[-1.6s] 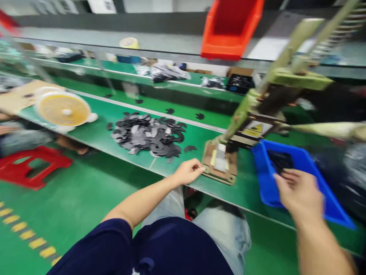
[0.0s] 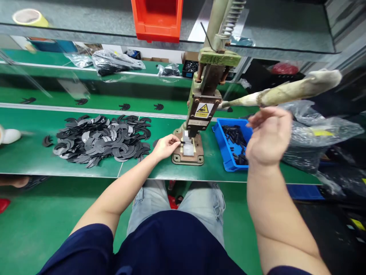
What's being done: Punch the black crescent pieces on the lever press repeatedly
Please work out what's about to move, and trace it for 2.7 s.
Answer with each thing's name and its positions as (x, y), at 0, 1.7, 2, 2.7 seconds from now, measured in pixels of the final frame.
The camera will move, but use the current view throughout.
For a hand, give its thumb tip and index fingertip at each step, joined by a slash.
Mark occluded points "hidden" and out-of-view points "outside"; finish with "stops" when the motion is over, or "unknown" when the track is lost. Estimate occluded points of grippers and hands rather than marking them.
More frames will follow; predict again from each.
black crescent piece: (181, 142) (171, 138) (169, 139) (184, 136)
tape-wrapped press lever: (280, 93) hidden hidden (230, 135)
left hand: (181, 142)/(179, 143) (168, 140)/(171, 138) (172, 138)/(169, 139) (189, 140)/(185, 138)

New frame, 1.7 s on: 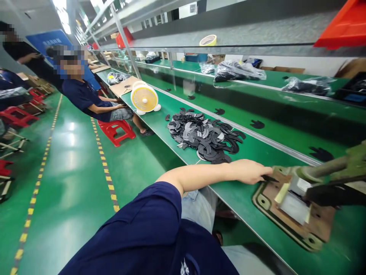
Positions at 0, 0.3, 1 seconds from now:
black crescent piece: (268, 178) (265, 177) (297, 191)
left hand: (262, 178)/(268, 178) (272, 179)/(265, 178) (305, 203)/(295, 195)

